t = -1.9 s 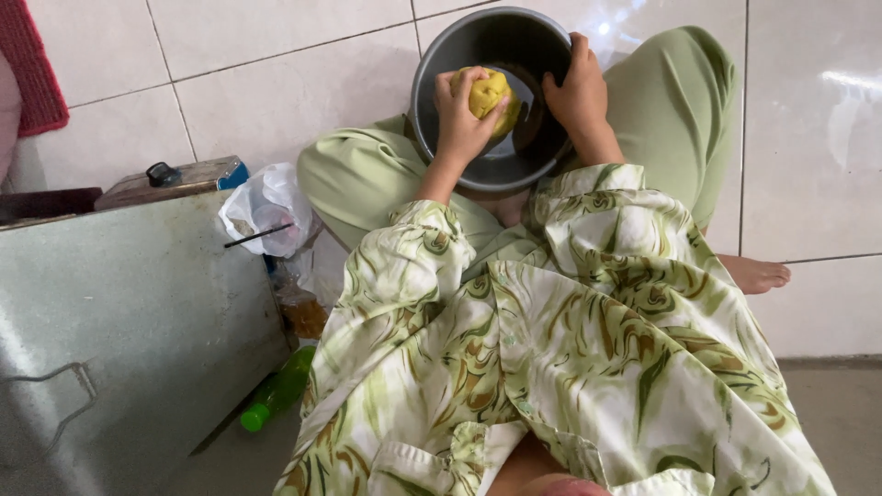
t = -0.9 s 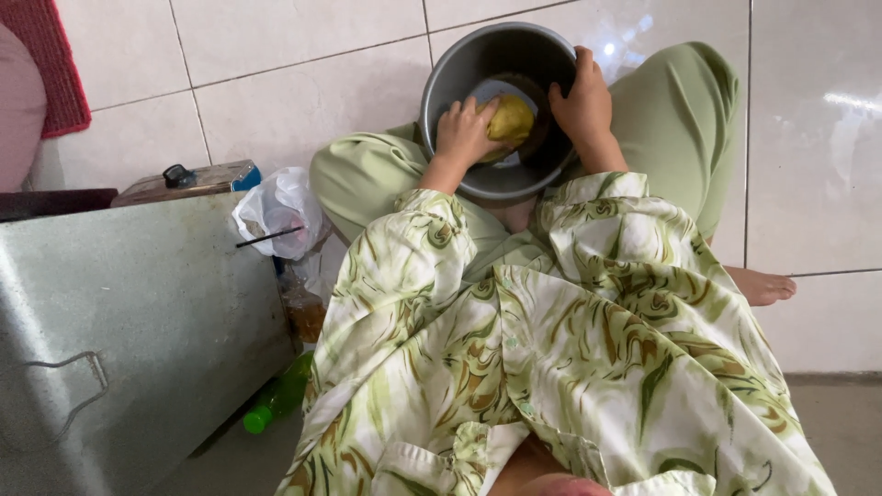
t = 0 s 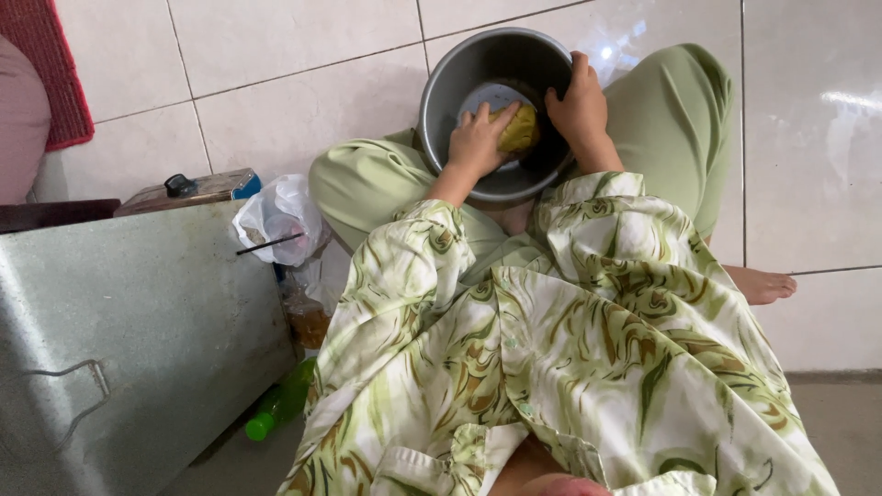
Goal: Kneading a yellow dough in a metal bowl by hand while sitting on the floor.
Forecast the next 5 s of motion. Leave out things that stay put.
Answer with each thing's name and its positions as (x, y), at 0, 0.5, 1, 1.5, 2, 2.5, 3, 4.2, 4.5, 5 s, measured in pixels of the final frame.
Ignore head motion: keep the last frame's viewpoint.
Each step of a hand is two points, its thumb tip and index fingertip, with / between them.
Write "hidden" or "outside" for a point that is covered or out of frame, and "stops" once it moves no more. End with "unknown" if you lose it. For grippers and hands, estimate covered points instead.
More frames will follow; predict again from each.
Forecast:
yellow dough: (513, 128) (501, 126) (514, 114) (516, 108) (513, 127) (518, 98) (509, 116) (509, 120) (517, 110) (515, 144)
left hand: (505, 152)/(518, 102) (496, 153)/(514, 109) (517, 142)/(508, 89) (498, 128)/(523, 83) (513, 154)/(521, 95) (525, 128)/(505, 72) (524, 145)/(513, 101) (530, 135)/(513, 98) (535, 97)/(512, 84) (496, 138)/(498, 120)

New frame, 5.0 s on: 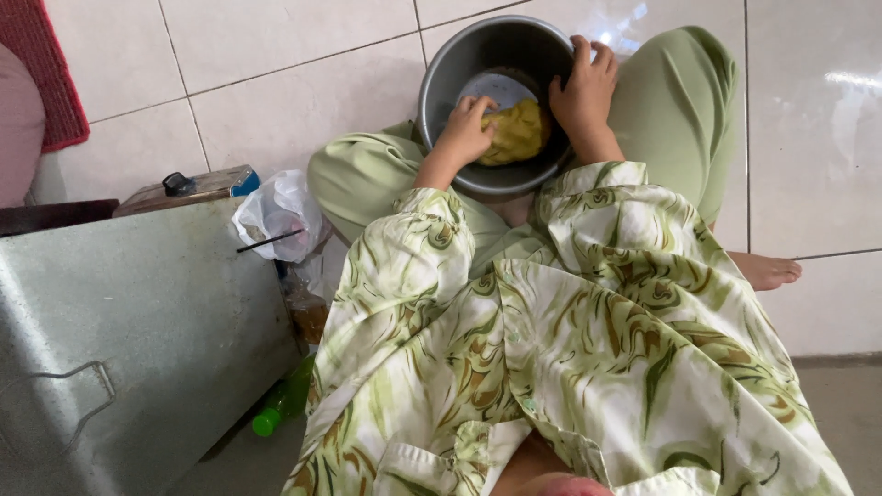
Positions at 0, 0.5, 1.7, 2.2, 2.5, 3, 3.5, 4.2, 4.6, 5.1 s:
yellow dough: (511, 132) (502, 126) (508, 138) (504, 123) (505, 124) (504, 120) stops
left hand: (491, 126)/(493, 109) (496, 160)/(488, 95) (496, 149)/(493, 110) (490, 143)/(491, 110) (482, 138)/(492, 101) (486, 127)/(490, 91) (483, 128)/(490, 88) (485, 141)/(486, 97) (479, 139)/(488, 86) (488, 139)/(489, 91)
right hand: (563, 79)/(573, 40) (528, 138)/(502, 93) (516, 127)/(502, 96) (518, 132)/(517, 102) (517, 142)/(511, 96) (518, 146)/(505, 85) (511, 136)/(512, 95) (530, 149)/(517, 110) (520, 109)/(510, 76) (527, 136)/(520, 93)

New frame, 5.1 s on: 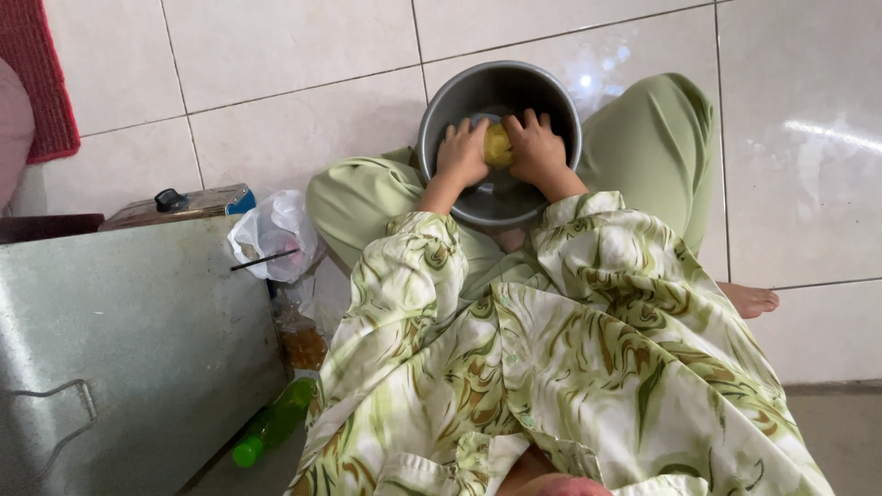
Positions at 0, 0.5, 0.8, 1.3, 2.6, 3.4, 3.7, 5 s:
yellow dough: (498, 145) (505, 152) (496, 146) (511, 158) (503, 139) (512, 125) (499, 145) (494, 147)
left hand: (482, 168)/(484, 123) (444, 129)/(447, 92) (444, 123)/(437, 98) (443, 126)/(435, 105) (441, 131)/(433, 112) stops
right hand: (519, 167)/(514, 126) (496, 164)/(470, 133) (495, 164)/(479, 118) (506, 184)/(503, 140) (499, 149)/(510, 125) (507, 124)/(510, 103) (489, 166)/(484, 115) (493, 174)/(493, 119)

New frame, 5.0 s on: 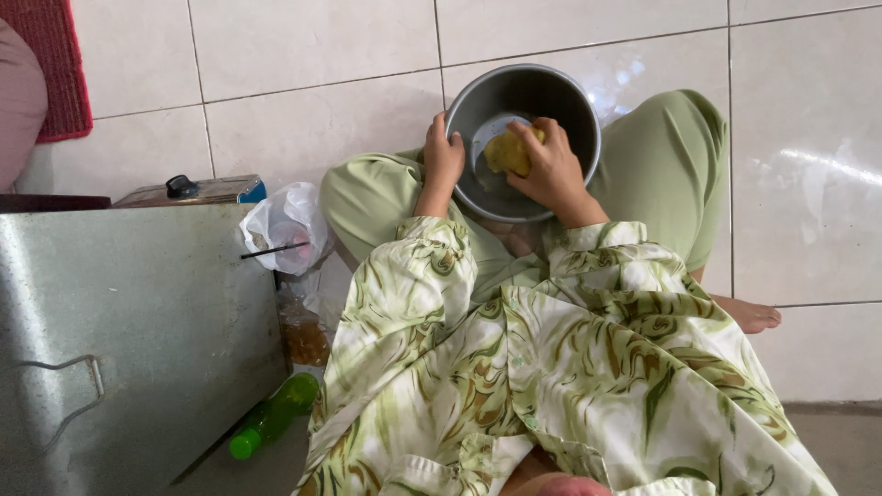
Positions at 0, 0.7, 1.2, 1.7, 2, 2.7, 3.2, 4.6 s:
yellow dough: (511, 150) (515, 136) (510, 149) (504, 136) (500, 131) (500, 146) (501, 150) (503, 129)
right hand: (509, 177)/(513, 123) (526, 107)/(544, 103) (500, 170)/(502, 124) (490, 148)/(519, 93) (493, 158)/(521, 103) (498, 182)/(509, 121) (491, 162)/(512, 110) (508, 155)/(514, 100)

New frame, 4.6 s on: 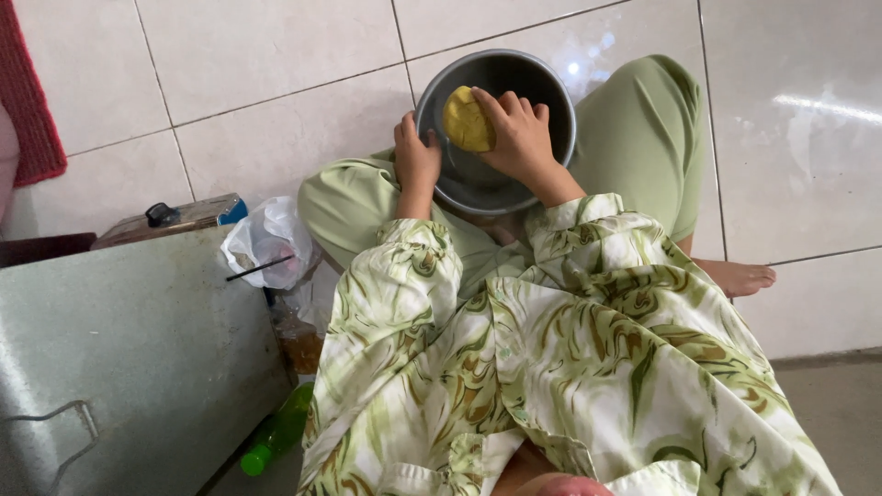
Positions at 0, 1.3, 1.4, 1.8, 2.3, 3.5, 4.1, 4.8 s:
yellow dough: (470, 120) (467, 144) (469, 147) (460, 144) (470, 136) (484, 143) (482, 144) (470, 138)
right hand: (479, 145)/(476, 89) (482, 159)/(473, 112) (477, 165)/(477, 99) (476, 177)/(473, 121) (484, 164)/(482, 141) (471, 174)/(460, 141) (470, 160)/(463, 126) (462, 179)/(451, 128)

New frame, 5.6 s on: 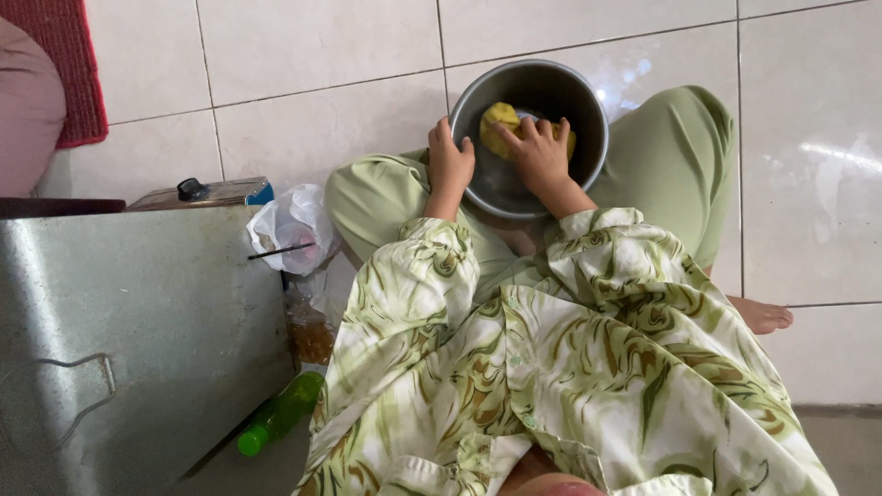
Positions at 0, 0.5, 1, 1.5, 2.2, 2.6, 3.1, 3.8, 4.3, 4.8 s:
yellow dough: (515, 134) (512, 161) (515, 126) (516, 157) (513, 148) (517, 156) (515, 157) (514, 158) (507, 162) (512, 167)
right hand: (514, 153)/(500, 126) (500, 188)/(496, 134) (518, 149)/(511, 104) (496, 190)/(486, 133) (507, 164)/(506, 125) (489, 184)/(492, 150) (495, 193)/(489, 131) (494, 175)/(485, 133) (501, 191)/(494, 152) (488, 187)/(490, 152)

